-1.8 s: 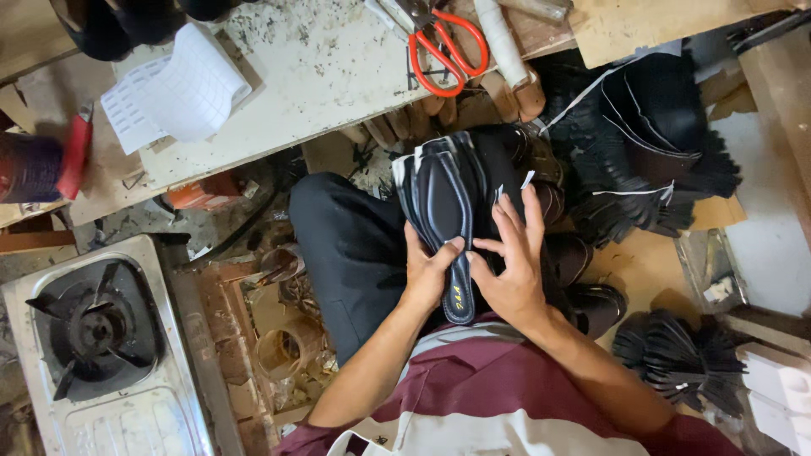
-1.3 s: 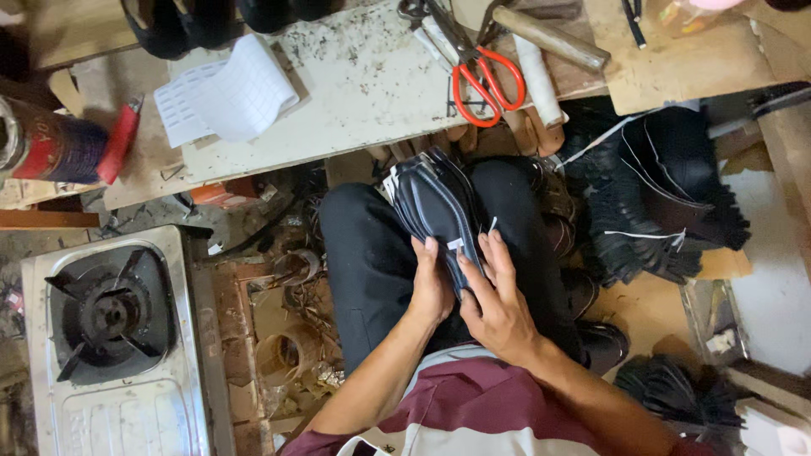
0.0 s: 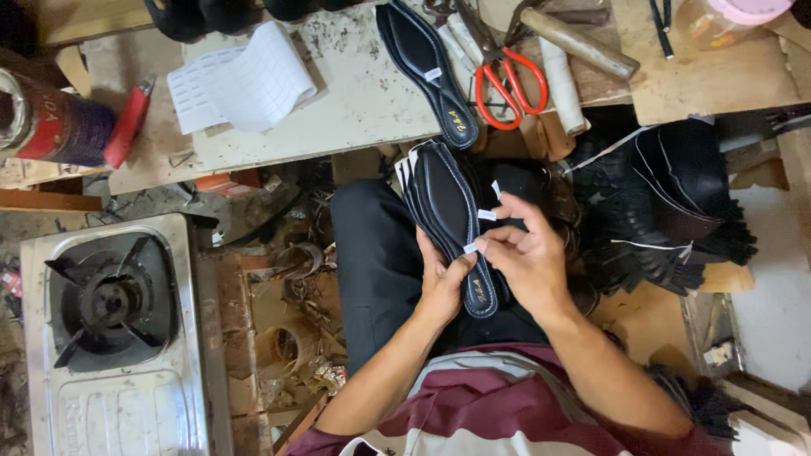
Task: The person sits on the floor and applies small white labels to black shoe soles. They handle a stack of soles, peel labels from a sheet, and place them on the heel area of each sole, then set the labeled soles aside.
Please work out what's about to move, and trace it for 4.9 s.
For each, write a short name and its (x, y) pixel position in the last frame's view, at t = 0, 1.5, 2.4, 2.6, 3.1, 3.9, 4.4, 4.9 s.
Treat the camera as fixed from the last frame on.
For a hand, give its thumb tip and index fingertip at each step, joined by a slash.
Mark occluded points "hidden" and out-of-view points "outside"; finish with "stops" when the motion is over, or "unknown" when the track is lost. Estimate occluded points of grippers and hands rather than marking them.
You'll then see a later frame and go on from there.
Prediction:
stack of black soles: (446, 222) (433, 214) (397, 220) (409, 224) (412, 223) (398, 222) (396, 233) (393, 220)
black shoe sole: (456, 228) (464, 223) (412, 75) (412, 75) (412, 75) (412, 75) hidden hidden
black shoe sole: hidden hidden (407, 226) (424, 230) (427, 228) (431, 226) (413, 71) (410, 76)
left hand: (470, 259)/(429, 210) (449, 248)/(429, 214) (418, 257)/(388, 211) (437, 259)/(395, 217) (445, 260)/(402, 221) (421, 252)/(402, 219) (411, 264)/(378, 220) (424, 261)/(385, 216)
right hand: (482, 246)/(500, 198) (486, 238)/(515, 198) (437, 237)/(440, 196) (439, 242)/(448, 200) (442, 246)/(453, 214) (455, 233)/(481, 187) (435, 108)/(444, 82) (424, 247)/(427, 240)

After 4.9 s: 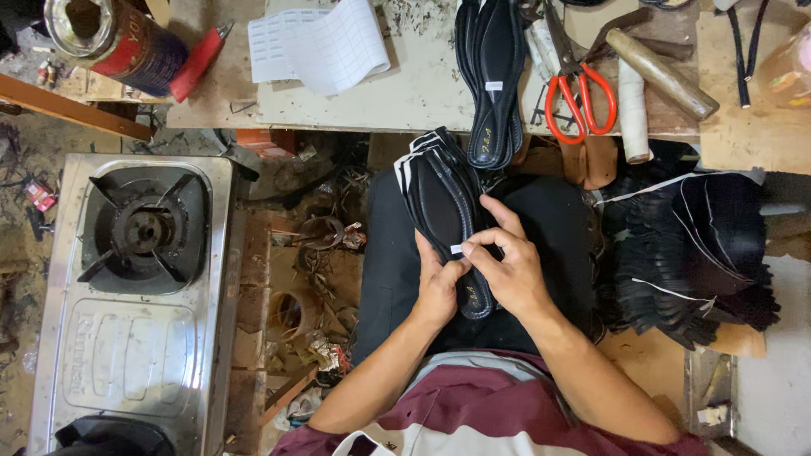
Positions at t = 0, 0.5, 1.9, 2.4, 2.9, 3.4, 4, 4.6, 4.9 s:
stack of black soles: (445, 215) (450, 218) (442, 229) (440, 236) (464, 243) (489, 275) (481, 298) stops
white label sheet: (319, 47) (319, 47) (319, 47) (319, 47) (319, 47) (319, 47) (348, 54) (450, 48) (467, 91)
black shoe sole: (450, 228) (454, 230) (494, 67) (477, 60) stops
left hand: (464, 263)/(433, 210) (466, 272)/(435, 215) (434, 255)/(411, 217) (432, 252)/(417, 215) (463, 266)/(448, 230) (337, 164)/(320, 137) (412, 147)/(378, 95) (342, 171)/(344, 158) (369, 184)/(389, 160)
right hand: (468, 249)/(472, 243) (463, 255)/(476, 244) (470, 138)/(494, 98) (477, 135)/(487, 79) (487, 283)/(486, 231) (527, 317)/(510, 259) (499, 250)/(503, 206) (476, 110)/(474, 64) (516, 107)/(500, 75)

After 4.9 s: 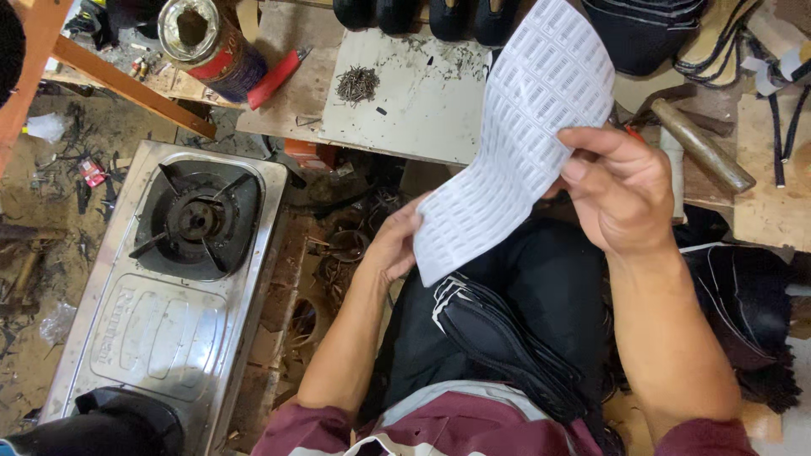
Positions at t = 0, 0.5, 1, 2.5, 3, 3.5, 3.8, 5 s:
white label sheet: (520, 146) (410, 166) (406, 189) (431, 201) (430, 203) (431, 202) (429, 202) (429, 195)
left hand: (418, 216)/(436, 195) (383, 201)/(384, 204) (404, 212)/(410, 194) (414, 243)/(424, 234) (416, 247)/(425, 240) (415, 246)/(426, 234) (414, 241)/(423, 232) (415, 208)/(422, 191)
right hand: (577, 173)/(566, 144) (474, 173)/(478, 145) (450, 220)/(449, 203) (446, 256)/(448, 244) (450, 259)/(451, 250) (458, 255)/(457, 236) (465, 258)/(463, 239) (525, 279)/(540, 244)

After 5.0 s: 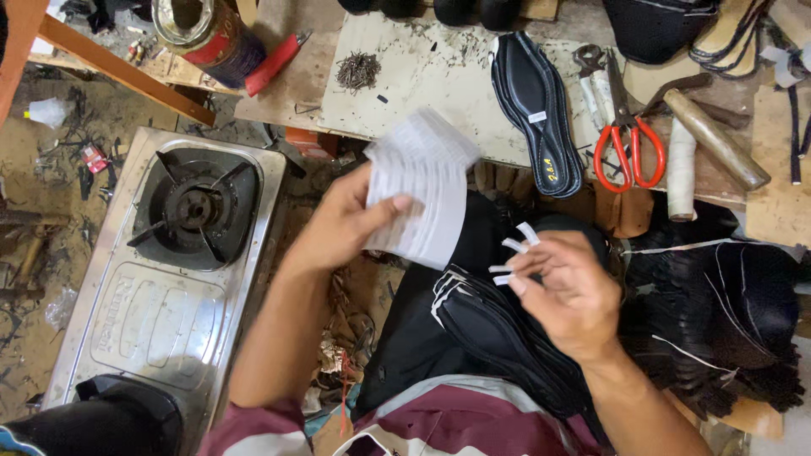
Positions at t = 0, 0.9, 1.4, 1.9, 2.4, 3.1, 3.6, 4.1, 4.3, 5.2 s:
stack of black soles: (502, 332) (502, 332) (502, 332) (499, 309) (494, 277) (492, 270) (484, 265) (450, 250) (446, 266) (439, 247)
white label sheet: (418, 190) (378, 57) (374, 80) stops
black shoe sole: hidden hidden hidden (511, 318) (509, 290) (510, 286) (499, 281) (470, 258) (524, 136) (570, 79)
black shoe sole: hidden hidden hidden hidden hidden hidden hidden hidden (458, 273) (458, 250)
small white labels: (513, 253) (549, 279) (561, 270) (595, 286) (566, 263) (556, 255) (568, 251) (525, 243) hidden hidden
left hand: (405, 203)/(412, 185) (353, 70)/(322, 16) (458, 356)/(460, 349) (500, 307)/(500, 292) (512, 276)/(501, 258) (512, 279)/(501, 261) (500, 271)/(486, 244) (443, 278)/(469, 239) (439, 260)/(454, 248) (442, 252)/(447, 230)
right hand: (517, 279)/(532, 244) (556, 301)/(565, 273) (556, 296)/(567, 268) (584, 318)/(610, 289) (539, 307)/(566, 265) (528, 303)/(539, 275) (523, 309)/(553, 272) (482, 315)/(508, 266) (518, 215)/(553, 163) (554, 143)/(595, 92)

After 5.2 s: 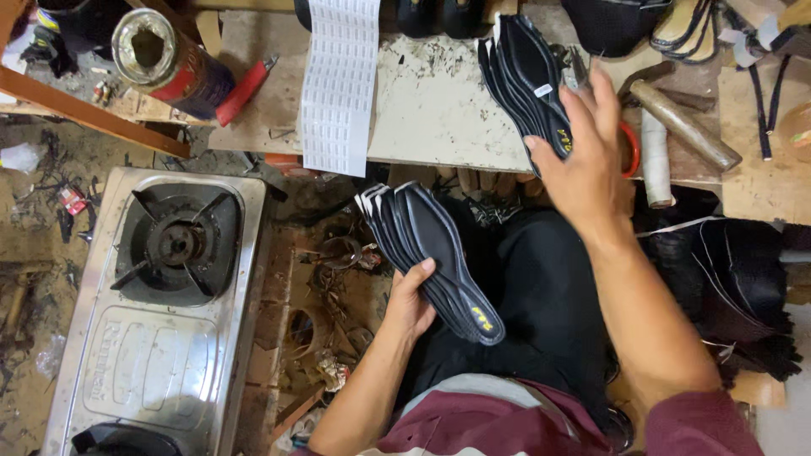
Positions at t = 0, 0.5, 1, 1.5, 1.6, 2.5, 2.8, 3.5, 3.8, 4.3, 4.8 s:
stack of black soles: (428, 257) (439, 241) (439, 243) (438, 244) (438, 243) (429, 248) (422, 237) (434, 237) (433, 239) (427, 243) (430, 250)
black shoe sole: (446, 260) (467, 243) (467, 244) (466, 247) (467, 246) (549, 96) (554, 98) (554, 98) (554, 98) (554, 98) hidden
black shoe sole: hidden hidden hidden hidden hidden (445, 248) (439, 236) (456, 240) (458, 242) (461, 246) (554, 101)
small white labels: hidden (491, 222) (493, 225) (503, 220) (502, 219) (493, 201) (490, 195) (474, 207) hidden hidden hidden
left hand: (430, 265)/(433, 241) (455, 254)/(448, 226) (460, 258)/(450, 228) (460, 264)/(454, 232) (459, 263)/(452, 232) (426, 251)/(438, 228) (422, 240)/(424, 217) (445, 247)/(441, 222) (447, 251)/(446, 225) (441, 257)/(442, 230) (416, 250)/(447, 232)
right hand: (528, 147)/(561, 96) (488, 266)/(499, 217) (488, 268)/(503, 219) (484, 259)/(512, 209) (487, 258)/(510, 210) (543, 147)/(570, 84) (492, 226)/(498, 185) (473, 259)/(480, 214) (472, 261)/(485, 220) (474, 265)/(483, 218) (569, 103)/(604, 52)

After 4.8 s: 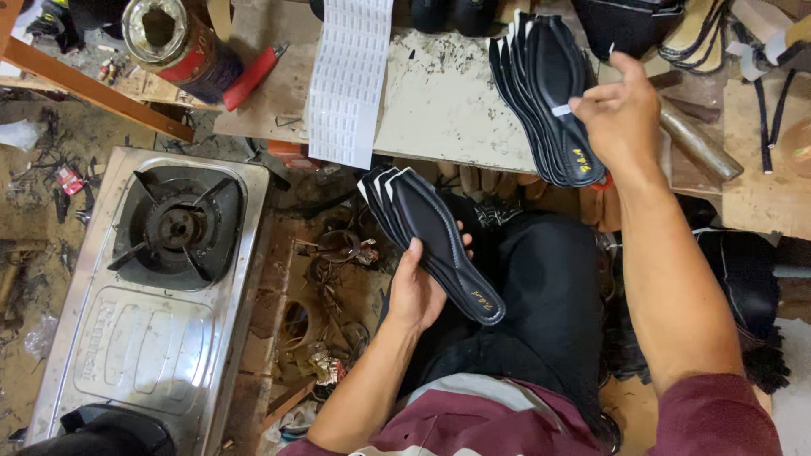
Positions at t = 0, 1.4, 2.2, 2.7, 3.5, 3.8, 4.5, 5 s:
stack of black soles: (428, 241) (428, 232) (427, 245) (426, 231) (487, 262) (482, 272) (461, 249) (461, 249)
white label sheet: (350, 77) (350, 77) (350, 77) (350, 77) (350, 77) (350, 77) (385, 100) (391, 137)
black shoe sole: (441, 247) (457, 241) (559, 123) (571, 90) (579, 95) stops
left hand: (415, 240)/(446, 224) (436, 243)/(445, 220) (410, 236)/(454, 223) (401, 226)/(447, 211) (339, 171)/(333, 165) (361, 166)/(360, 164) (397, 215)/(404, 195) (396, 196)/(404, 184)
right hand: (573, 102)/(610, 53) (465, 259)/(486, 234) (558, 148)/(588, 101) (544, 153)/(568, 98) (532, 324)/(518, 291) (491, 283)/(491, 252) (424, 169)/(437, 138) (436, 193)/(441, 172)

